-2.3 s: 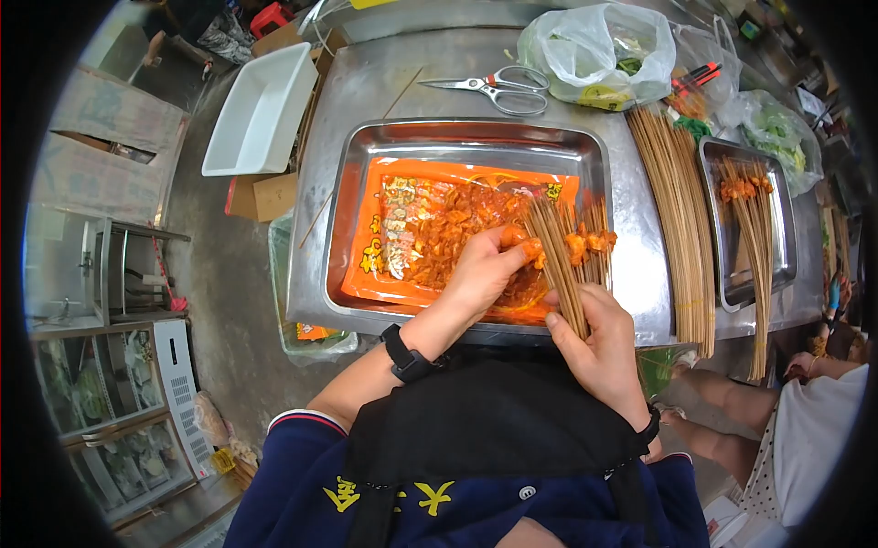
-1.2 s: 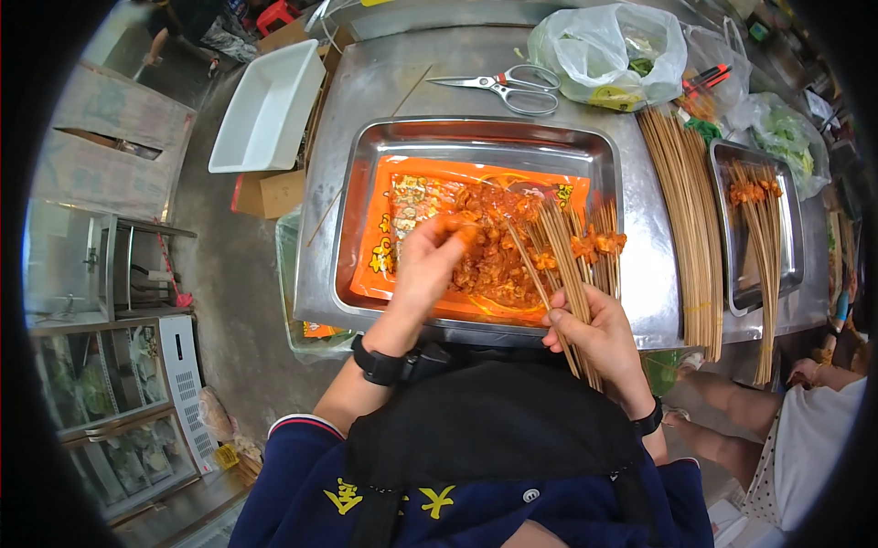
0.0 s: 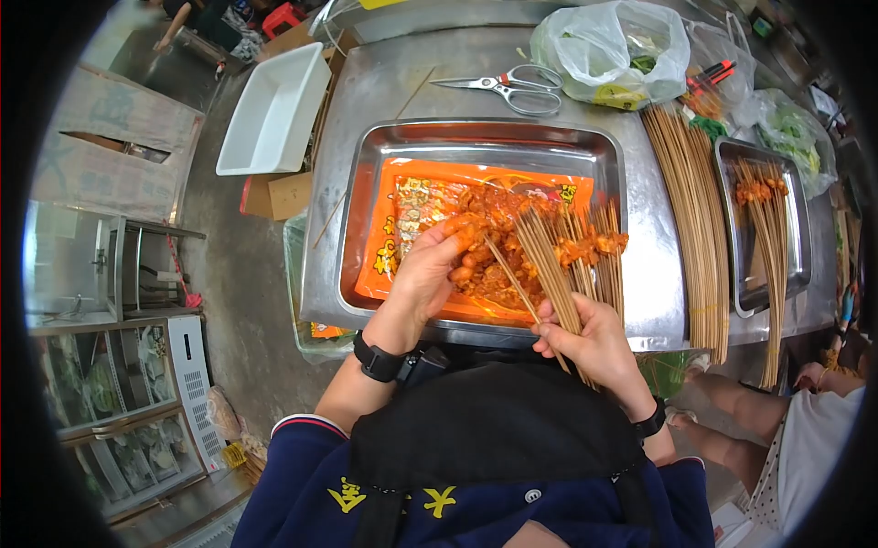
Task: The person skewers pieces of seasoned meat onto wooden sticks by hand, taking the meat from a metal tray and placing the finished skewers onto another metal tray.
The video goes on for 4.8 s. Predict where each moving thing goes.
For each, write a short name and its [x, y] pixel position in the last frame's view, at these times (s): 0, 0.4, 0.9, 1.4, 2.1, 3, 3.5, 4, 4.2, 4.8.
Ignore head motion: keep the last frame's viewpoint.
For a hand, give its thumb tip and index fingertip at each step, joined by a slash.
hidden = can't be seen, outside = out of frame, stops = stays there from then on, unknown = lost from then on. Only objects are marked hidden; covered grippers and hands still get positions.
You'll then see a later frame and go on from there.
piece of seasoned meat: [469, 229] [479, 234] [482, 244] [479, 229] [520, 256] [534, 262] hidden hidden hidden hidden
left hand: [468, 229]/[482, 223] [481, 234]/[492, 226] [478, 243]/[489, 238] [468, 222]/[482, 212] [486, 252]/[495, 241] [535, 253]/[541, 249] [516, 255]/[524, 260] [506, 251]/[510, 259] [498, 245]/[503, 244] [488, 279]/[488, 268]

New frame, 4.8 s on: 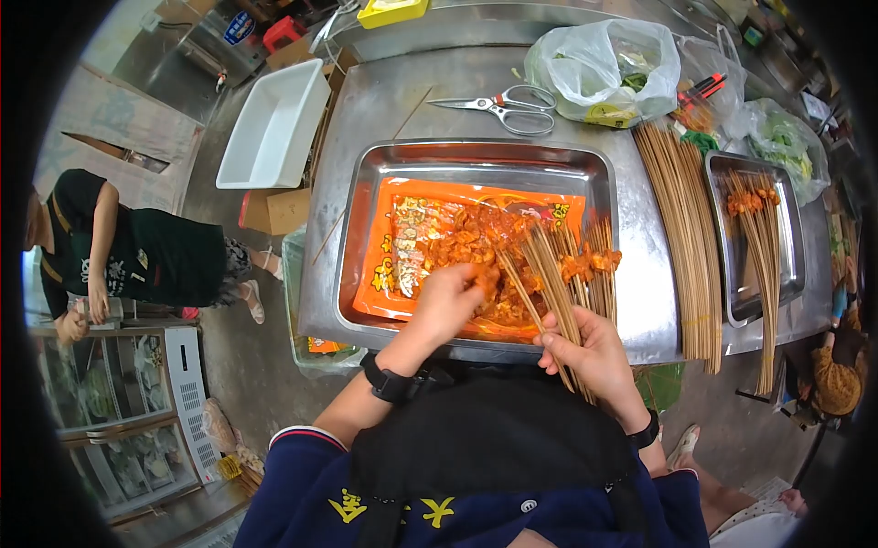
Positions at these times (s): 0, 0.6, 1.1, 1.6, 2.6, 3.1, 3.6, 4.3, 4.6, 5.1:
bunch of wooden skewers: [557, 297] [547, 300] [548, 300] [552, 299] [537, 303] [538, 303] [553, 300] [557, 299] [549, 299] [546, 301]
piece of seasoned meat: [487, 279] [466, 251] [474, 262] [512, 286] [549, 275] [549, 273] hidden hidden hidden hidden
piece of seasoned meat: hidden hidden hidden hidden hidden hidden hidden [484, 298] [455, 259] [465, 252]
left hand: [482, 296]/[482, 285] [463, 246]/[477, 239] [470, 255]/[482, 246] [502, 281]/[517, 276] [501, 272]/[508, 277] [502, 273]/[512, 275] [491, 270]/[497, 270] [484, 305]/[487, 294] [455, 247]/[472, 249] [461, 250]/[473, 239]
right hand: [547, 336]/[545, 324] [537, 342]/[535, 330] [539, 338]/[536, 329] [542, 335]/[539, 327] [531, 346]/[528, 337] [534, 343]/[527, 329] [542, 339]/[543, 330] [543, 338]/[543, 331] [542, 340]/[538, 334] [540, 343]/[536, 337]

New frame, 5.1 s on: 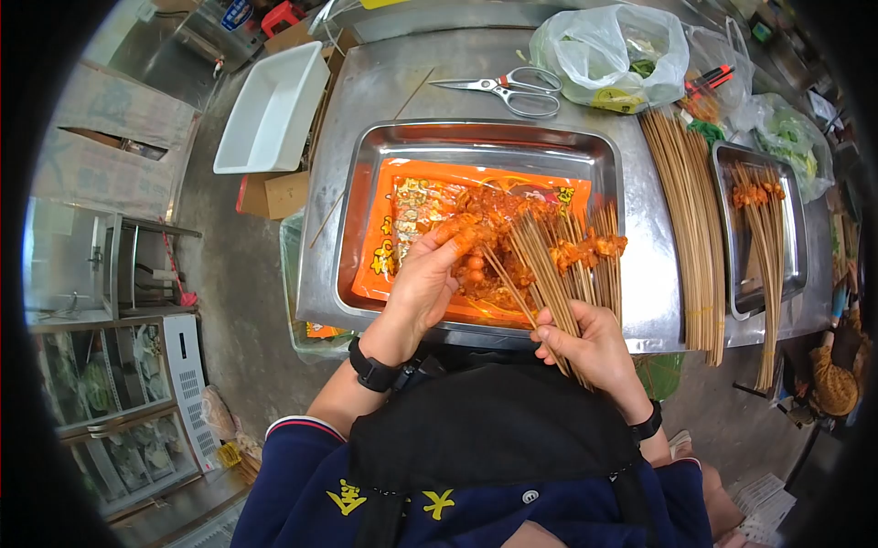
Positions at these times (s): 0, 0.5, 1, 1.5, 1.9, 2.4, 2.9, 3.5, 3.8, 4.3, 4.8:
piece of seasoned meat: [469, 234] [476, 242] [481, 249] [509, 266] [529, 269] hidden hidden hidden hidden hidden hidden
piece of seasoned meat: hidden hidden hidden hidden hidden hidden hidden hidden [487, 243] [466, 228] [473, 232]
left hand: [465, 232]/[477, 222] [471, 239]/[483, 227] [467, 237]/[481, 230] [501, 261]/[513, 259] [524, 267]/[533, 270] [486, 237]/[497, 241] [442, 233]/[454, 231] [460, 268]/[457, 258] [493, 253]/[486, 242] [460, 227]/[473, 218] [473, 228]/[487, 215]
right hand: [545, 330]/[541, 323] [546, 323]/[541, 320] [547, 325]/[542, 318] [550, 321]/[545, 314] [565, 316]/[565, 300] [552, 316]/[536, 319] [549, 320]/[536, 311] [553, 318]/[548, 308] [551, 318]/[547, 308] [544, 325]/[538, 314] [543, 325]/[539, 314]

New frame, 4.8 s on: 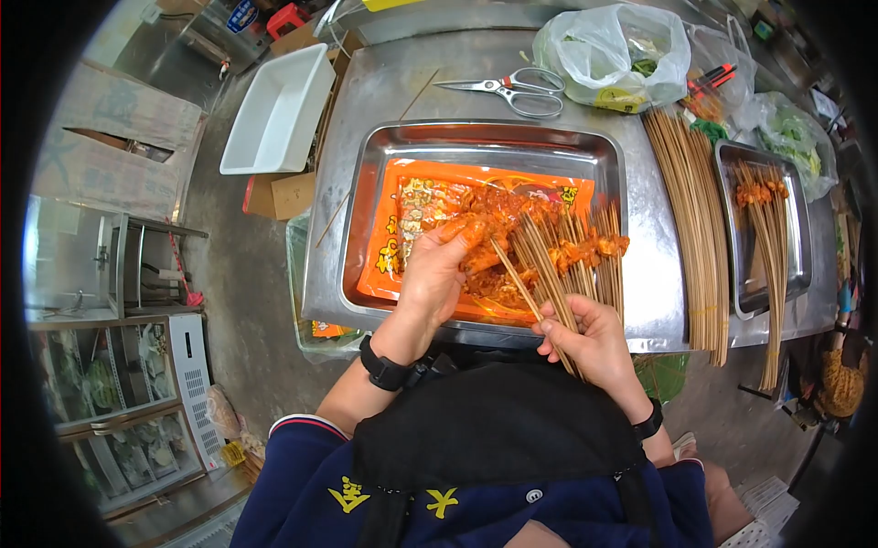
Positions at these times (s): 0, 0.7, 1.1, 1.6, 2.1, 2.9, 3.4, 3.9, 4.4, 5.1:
piece of seasoned meat: [476, 230] [474, 227] [481, 233] [486, 244] [510, 270] [531, 265] hidden hidden hidden hidden
piece of seasoned meat: hidden hidden hidden hidden hidden hidden hidden hidden [481, 207] [467, 218]
left hand: [476, 226]/[490, 213] [466, 226]/[480, 217] [476, 230]/[490, 223] [478, 234]/[491, 233] [504, 263]/[516, 264] [528, 254]/[532, 252] [439, 230]/[447, 231] [457, 230]/[458, 222] [479, 219]/[470, 208] [472, 226]/[486, 229]

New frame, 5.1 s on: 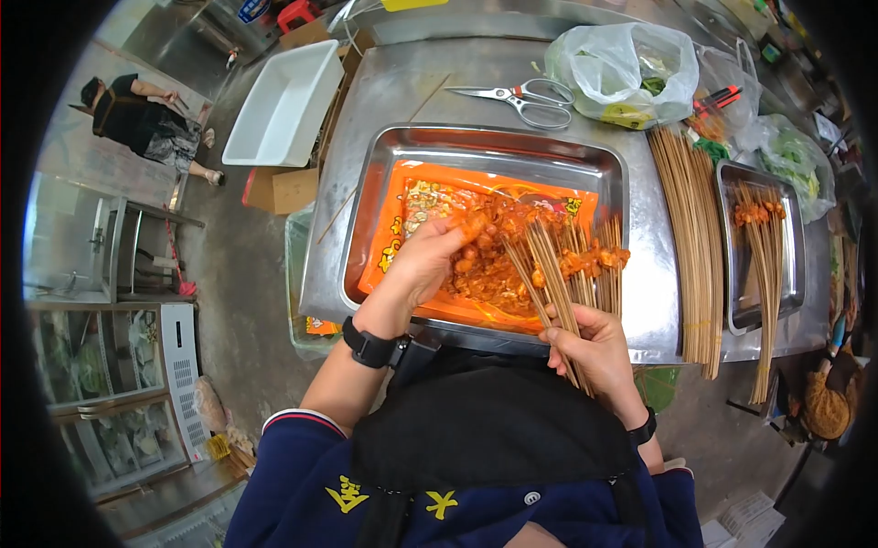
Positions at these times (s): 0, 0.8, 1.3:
left hand: [479, 231]/[493, 235] [482, 238]/[495, 226] [474, 231]/[489, 216]

